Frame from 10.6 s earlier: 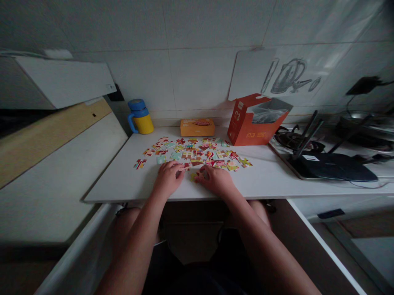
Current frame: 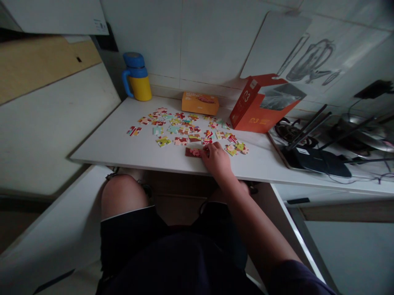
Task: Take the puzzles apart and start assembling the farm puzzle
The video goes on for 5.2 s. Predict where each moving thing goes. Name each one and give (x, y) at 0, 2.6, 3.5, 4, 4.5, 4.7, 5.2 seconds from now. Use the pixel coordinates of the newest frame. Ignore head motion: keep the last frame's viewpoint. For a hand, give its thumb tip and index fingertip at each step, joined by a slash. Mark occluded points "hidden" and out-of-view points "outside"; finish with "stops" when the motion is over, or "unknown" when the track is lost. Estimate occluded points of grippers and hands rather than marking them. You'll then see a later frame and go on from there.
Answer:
green and pink jigsaw piece: (242, 148) (242, 148) (242, 148) (242, 148) (241, 145) (250, 146) (250, 145)
green and brown patterned jigsaw piece: hidden hidden (233, 136) (233, 136) (243, 140) (248, 141) (260, 145)
right hand: (202, 151)/(205, 149) (232, 156)/(231, 155) (239, 189)/(239, 184) (244, 144)/(244, 140) (238, 146)/(244, 142) (247, 145)/(254, 141) (253, 144)/(254, 140)

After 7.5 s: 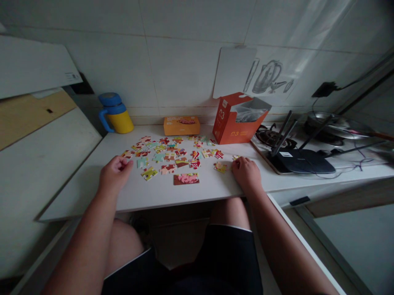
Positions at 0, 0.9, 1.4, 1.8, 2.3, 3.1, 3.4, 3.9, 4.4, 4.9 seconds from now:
yellow jigsaw piece: (220, 167) (219, 168) (211, 166) (181, 167) (188, 161) (181, 168) (183, 168) stops
left hand: (133, 162)/(127, 165) (134, 163)/(128, 167) (158, 163)/(155, 165) (172, 162)/(171, 165) (168, 166)/(168, 165) (168, 162)/(165, 163) stops
right hand: (235, 162)/(235, 164) (217, 170)/(218, 164) (209, 165)/(207, 162) (179, 163)/(176, 167) (190, 153)/(187, 155) (183, 168)/(181, 166) (184, 167)/(182, 166) (186, 164)/(183, 164) (185, 165)/(185, 164) (182, 162)/(182, 159)

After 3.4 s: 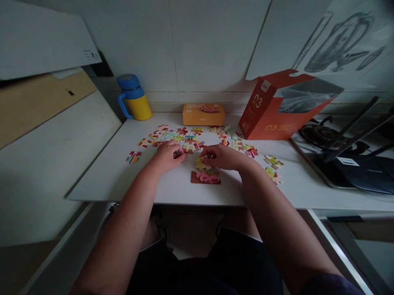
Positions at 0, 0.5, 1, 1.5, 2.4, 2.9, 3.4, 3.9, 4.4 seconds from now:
left hand: (185, 155)/(182, 156) (185, 155)/(182, 157) (184, 154)/(182, 156) (184, 154)/(182, 156) (184, 155)/(182, 156) (179, 149)/(179, 151) (170, 141)/(169, 143) (169, 140)/(168, 142) (167, 140)/(163, 141)
right hand: (204, 163)/(201, 161) (206, 160)/(202, 159) (204, 161)/(204, 160) (201, 157)/(201, 154) (194, 162)/(193, 159) (196, 166)/(194, 159) (197, 168)/(194, 163) (204, 141)/(208, 148) (204, 144)/(208, 151)

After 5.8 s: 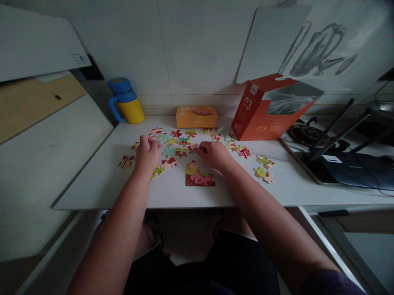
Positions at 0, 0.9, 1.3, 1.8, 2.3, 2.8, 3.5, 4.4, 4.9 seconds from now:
left hand: (155, 142)/(154, 140) (153, 142)/(150, 141) (142, 139)/(137, 138) (143, 140)/(139, 138) (148, 140)/(143, 138) (148, 136)/(145, 138) (150, 140)/(145, 138) (154, 141)/(152, 141) (170, 155)/(172, 155)
right hand: (197, 148)/(200, 154) (208, 143)/(209, 147) (205, 144)/(207, 149) (205, 145)/(206, 149) (203, 145)/(204, 149) (202, 146)/(203, 149) (200, 147)/(202, 151) (192, 160)/(192, 161) (193, 157)/(196, 161)

